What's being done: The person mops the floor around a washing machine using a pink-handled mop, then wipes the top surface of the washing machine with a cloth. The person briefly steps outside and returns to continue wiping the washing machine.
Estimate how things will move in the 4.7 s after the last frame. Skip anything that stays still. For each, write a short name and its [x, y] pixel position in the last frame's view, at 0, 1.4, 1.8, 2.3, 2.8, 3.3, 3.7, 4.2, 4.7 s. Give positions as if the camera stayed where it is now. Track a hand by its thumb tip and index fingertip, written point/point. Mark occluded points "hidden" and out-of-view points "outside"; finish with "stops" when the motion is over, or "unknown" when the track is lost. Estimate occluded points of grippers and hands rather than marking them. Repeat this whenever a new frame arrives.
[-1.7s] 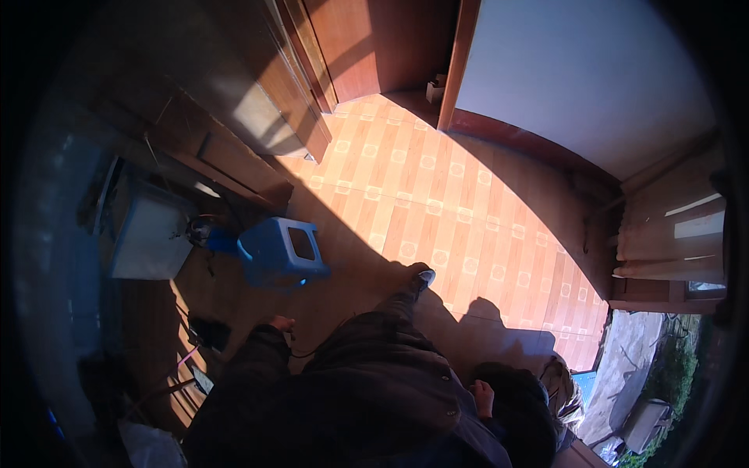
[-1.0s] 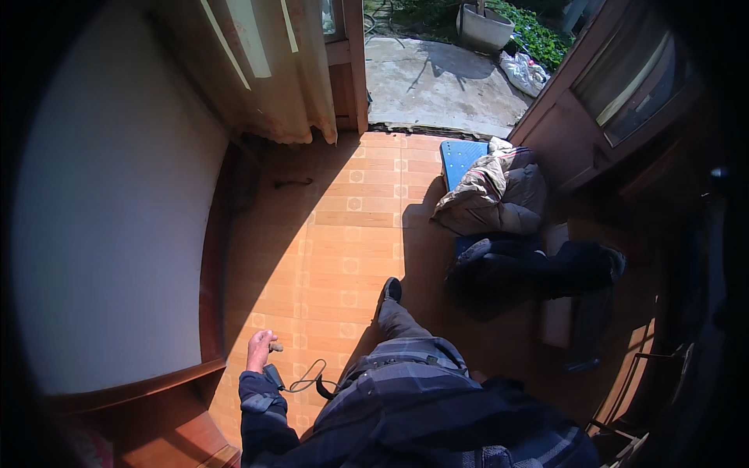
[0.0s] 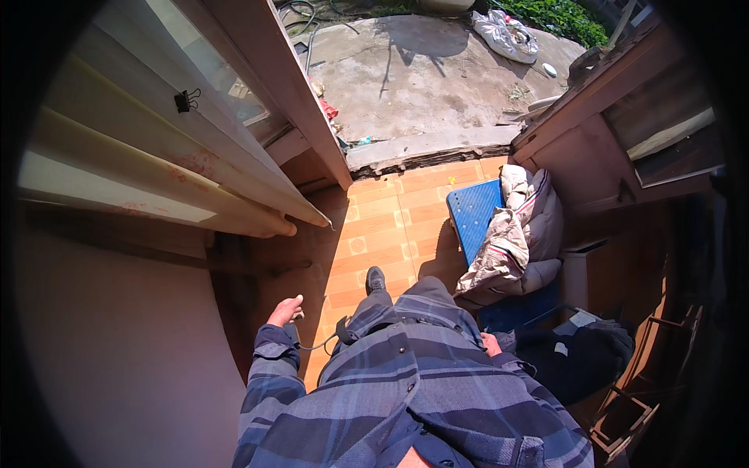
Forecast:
left hand: [301, 296]/[300, 302] [363, 111]/[357, 121] [349, 110]/[347, 122] [373, 89]/[375, 94] [371, 78]/[376, 85] [378, 47]/[379, 53] [388, 43]/[389, 52] outside [374, 10]/[373, 13]
right hand: [472, 337]/[471, 339] [509, 215]/[509, 219] [507, 153]/[506, 159] [510, 110]/[507, 113] [491, 126]/[490, 131] [488, 70]/[487, 74] [478, 26]/[477, 30] [465, 30]/[465, 33] [455, 14]/[456, 17]

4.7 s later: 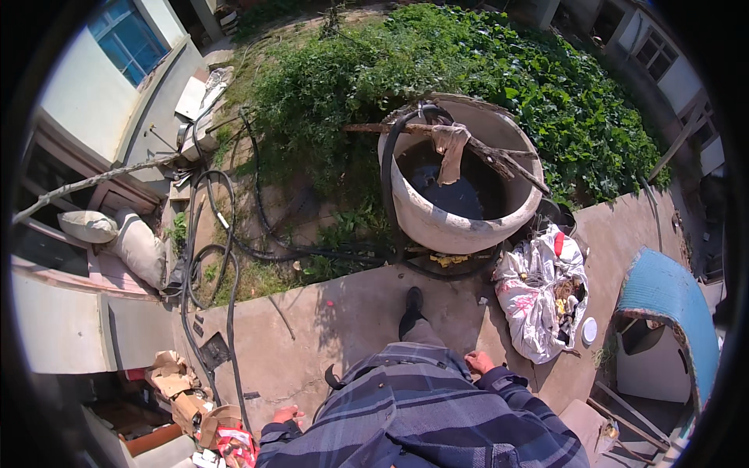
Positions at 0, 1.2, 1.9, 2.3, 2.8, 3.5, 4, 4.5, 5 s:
beige cleaning cloth: [451, 150] [467, 144] [471, 387] [368, 446] outside outside outside outside outside
left hand: [296, 405]/[297, 408] [299, 364]/[300, 367] [285, 254]/[284, 258] [324, 250]/[321, 252] [427, 458]/[450, 444] outside outside outside outside
right hand: [464, 355]/[464, 358] [487, 156]/[489, 154] [480, 385]/[479, 386] [380, 454]/[382, 455] outside outside outside outside outside

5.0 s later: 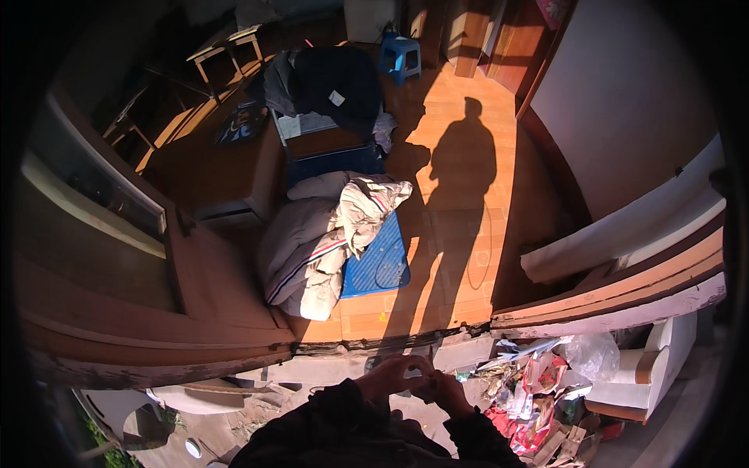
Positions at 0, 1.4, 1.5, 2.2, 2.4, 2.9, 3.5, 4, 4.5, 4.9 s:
beige cleaning cloth: [418, 384] [534, 247] [533, 246] [522, 194] [519, 184] [480, 105] [413, 34] [365, 20] [352, 9] [347, 3]
left hand: [423, 382]/[424, 364] [361, 254]/[366, 267] [363, 244]/[367, 257] [381, 171]/[379, 179] [389, 159]/[387, 169] [390, 89]/[386, 95] [391, 32]/[388, 36] [364, 22]/[362, 22] [346, 8]/[348, 7] outside
right hand: [421, 389]/[429, 379] [548, 244]/[541, 241] [548, 242]/[542, 241] [532, 217]/[533, 221] [524, 182]/[523, 185] [493, 102]/[491, 106] [415, 33]/[417, 36] [367, 17]/[365, 17] [354, 9]/[354, 12] [348, 11]/[346, 12]

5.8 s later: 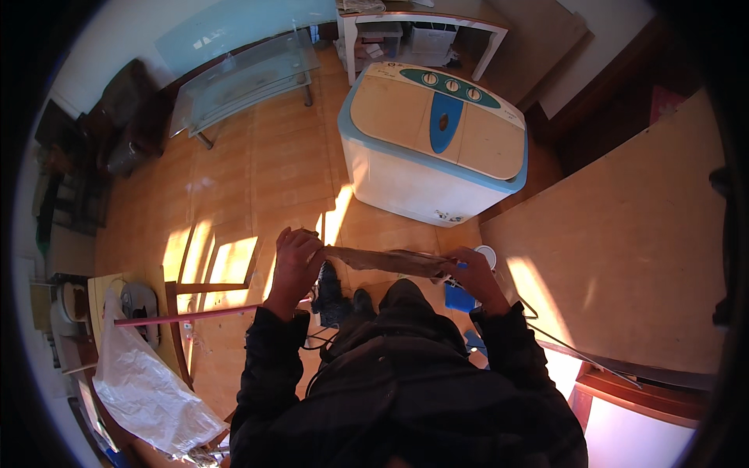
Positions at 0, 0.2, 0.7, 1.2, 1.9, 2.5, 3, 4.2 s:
beige cleaning cloth: [386, 261] [386, 222] [393, 109] [394, 105] [381, 119] [380, 109] [397, 100] [382, 81]
left hand: [324, 252]/[321, 249] [331, 212]/[328, 210] [342, 98]/[342, 93] [275, 150]/[271, 150] [253, 117]/[252, 119] [281, 93]/[280, 96] [289, 81]/[287, 85] [300, 60]/[295, 64]
right hand: [443, 268]/[442, 258] [447, 233]/[447, 227] [448, 113]/[445, 111] [427, 108]/[434, 105] [391, 118]/[399, 106] [390, 111]/[399, 101] [393, 101]/[406, 93] [367, 84]/[379, 74]

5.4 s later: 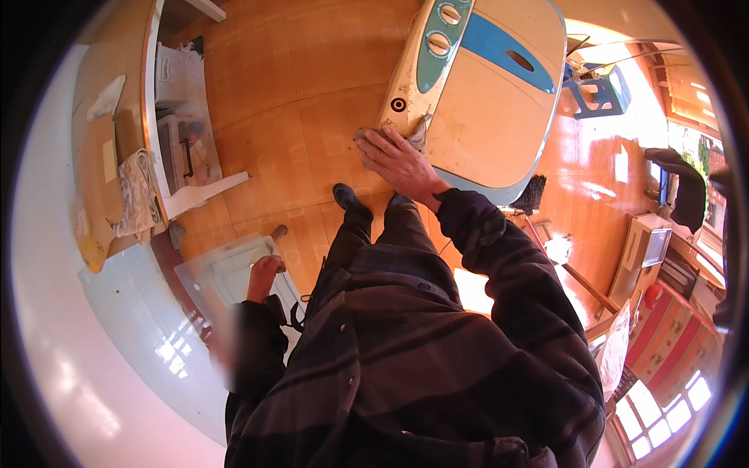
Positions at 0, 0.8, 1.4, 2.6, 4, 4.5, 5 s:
beige cleaning cloth: [386, 143] [505, 166] [477, 78] [448, 115] [464, 121] [416, 90] [431, 67]
left hand: [276, 257]/[282, 263] [284, 221]/[285, 225] [295, 234]/[297, 242] [381, 128]/[366, 128] [383, 129]/[363, 127] [386, 134]/[364, 130] [393, 146]/[375, 133]
right hand: [387, 169]/[371, 155] [494, 184]/[505, 165] [461, 84]/[467, 58] [445, 137]/[435, 109] [473, 141]/[469, 113] [399, 131]/[413, 95] [447, 91]/[439, 67]

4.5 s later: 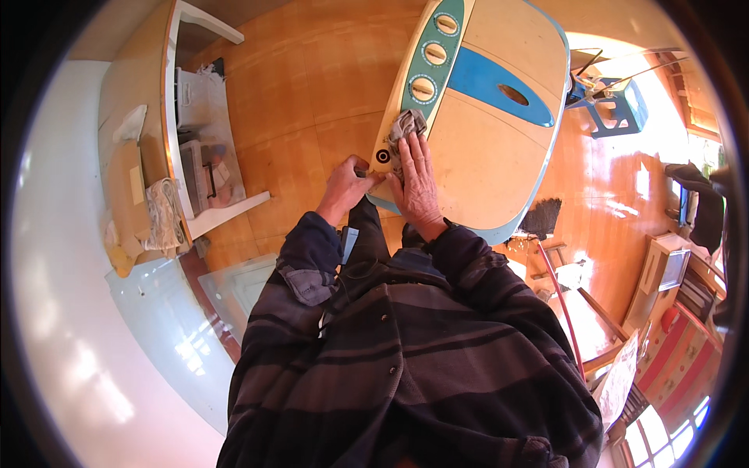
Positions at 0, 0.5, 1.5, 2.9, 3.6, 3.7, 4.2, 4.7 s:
beige cleaning cloth: [406, 135] [422, 109] [410, 100] [404, 105] [424, 87] [434, 94] [457, 113] [426, 115]
left hand: [382, 177]/[364, 170] [387, 188]/[373, 174] [372, 184]/[368, 164] [382, 185]/[366, 175] [396, 135]/[385, 127] stops
right hand: [392, 175]/[403, 141] [438, 134]/[429, 109] [406, 121]/[405, 96] [426, 122]/[421, 102] [431, 89]/[427, 82] [440, 90]/[436, 85] [463, 117]/[459, 111] [421, 131]/[426, 110]

